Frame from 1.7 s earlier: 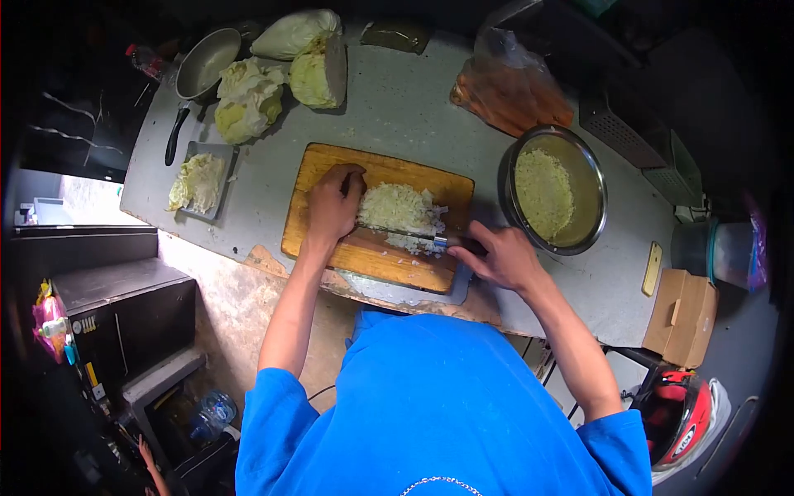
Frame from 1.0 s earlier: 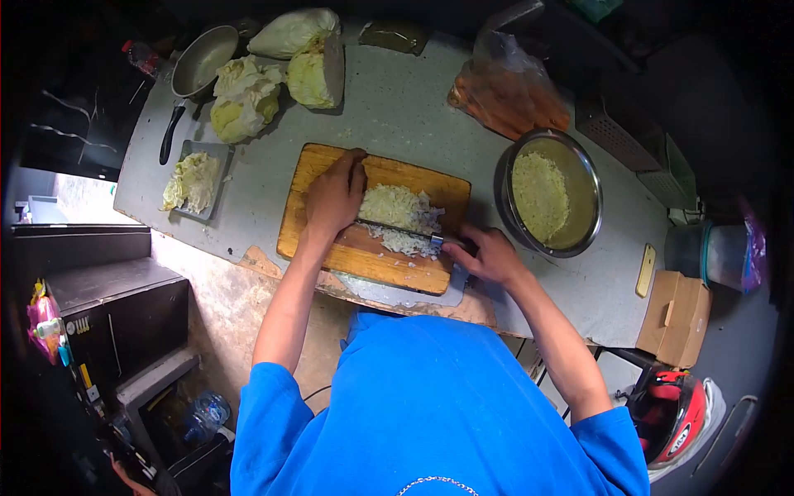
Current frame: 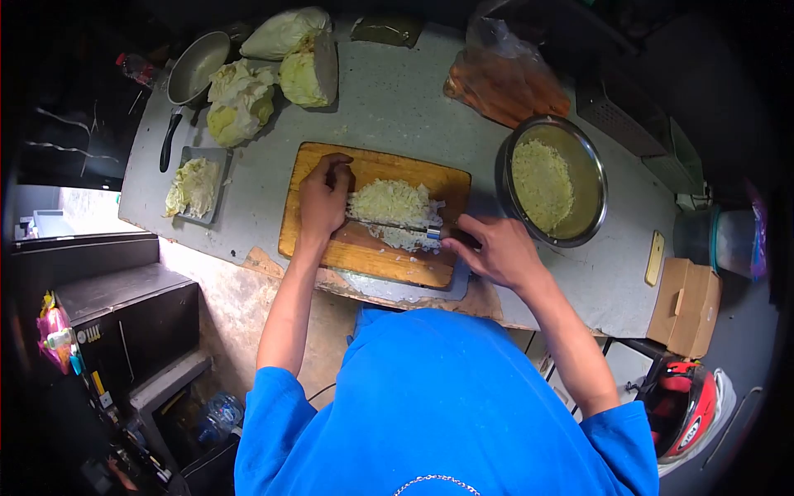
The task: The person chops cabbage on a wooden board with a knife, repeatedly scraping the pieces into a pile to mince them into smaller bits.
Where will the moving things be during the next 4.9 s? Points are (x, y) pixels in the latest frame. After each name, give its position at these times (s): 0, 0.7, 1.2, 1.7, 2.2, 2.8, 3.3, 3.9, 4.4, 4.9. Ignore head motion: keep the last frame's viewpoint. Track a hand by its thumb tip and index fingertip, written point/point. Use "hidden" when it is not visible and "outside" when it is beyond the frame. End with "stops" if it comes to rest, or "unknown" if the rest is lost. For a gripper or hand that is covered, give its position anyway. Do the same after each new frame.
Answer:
kitchen knife: (413, 229) (418, 232) (416, 223) (418, 226) (416, 223) (410, 216) (415, 210) stops
left hand: (345, 168)/(348, 160) (352, 163)/(353, 155) (352, 156)/(353, 148) (351, 161)/(353, 154) (355, 160)/(355, 151) (348, 154)/(350, 149) (354, 156)/(356, 155) (365, 156)/(365, 155) (362, 155)/(362, 152) (359, 153)/(361, 151)
right hand: (447, 245)/(459, 230) (459, 254)/(439, 237) (452, 244)/(442, 226) (447, 242)/(440, 224) (449, 241)/(439, 226) (443, 236)/(438, 219) (452, 228)/(446, 212) stops

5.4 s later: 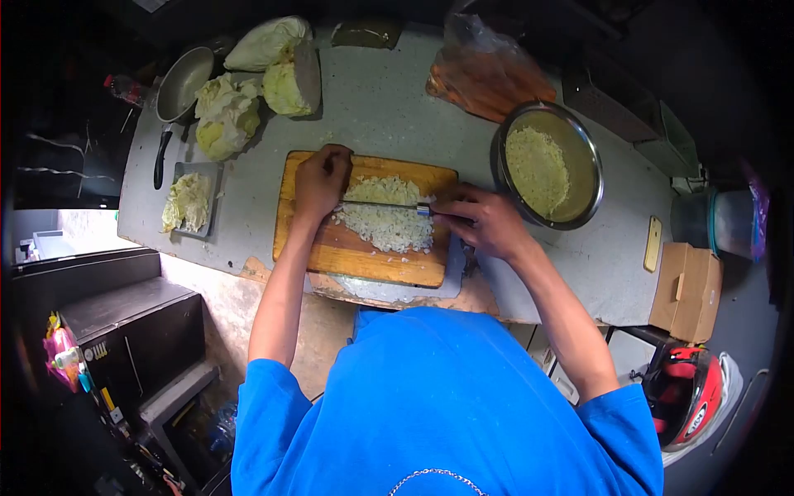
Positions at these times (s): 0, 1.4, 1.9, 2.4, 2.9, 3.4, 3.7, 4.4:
kitchen knife: (406, 207) (412, 210) (411, 207) (407, 200) (406, 199) (408, 218) (410, 190) (419, 190)
left hand: (343, 156)/(347, 155) (352, 153)/(354, 148) (352, 155)/(355, 150) (345, 153)/(348, 152) (347, 156)/(350, 153) (346, 159)/(349, 156) (344, 133)/(346, 127) (356, 139)/(357, 134)
right hand: (440, 223)/(438, 210) (444, 226)/(441, 214) (442, 221)/(441, 209) (441, 211)/(440, 200) (439, 216)/(439, 203) (445, 236)/(443, 223) (445, 213)/(444, 198) (452, 211)/(451, 199)

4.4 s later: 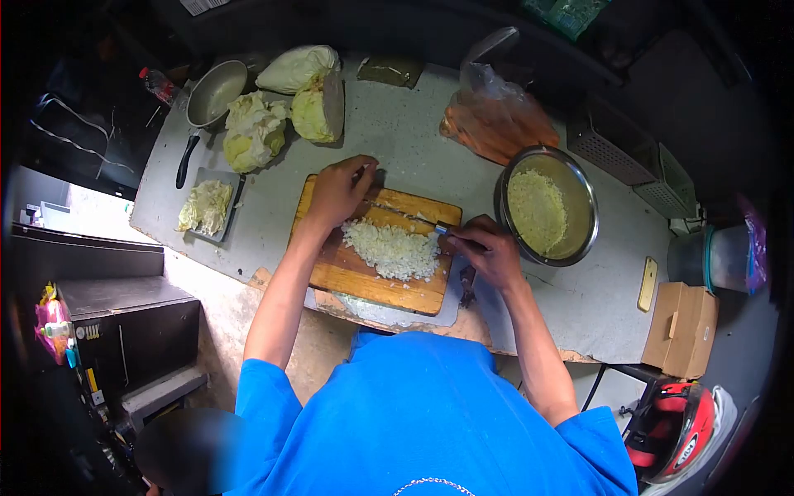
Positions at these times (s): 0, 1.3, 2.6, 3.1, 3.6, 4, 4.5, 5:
kitchen knife: (426, 222) (424, 235) (398, 279) (406, 277) (395, 283) (407, 277) stops
left hand: (373, 170)/(374, 166) (348, 227)/(327, 205) (347, 214)/(349, 207) (363, 220)/(367, 214) (348, 225)/(351, 225) (351, 224)/(355, 225) (357, 214)/(357, 207) (360, 214)/(361, 208)
right hand: (454, 243)/(454, 232) (465, 272)/(468, 259) (435, 298)/(420, 281) (439, 292)/(431, 276) (432, 298)/(427, 285) (437, 293)/(430, 275) (439, 286)/(433, 271) (442, 288)/(433, 271)

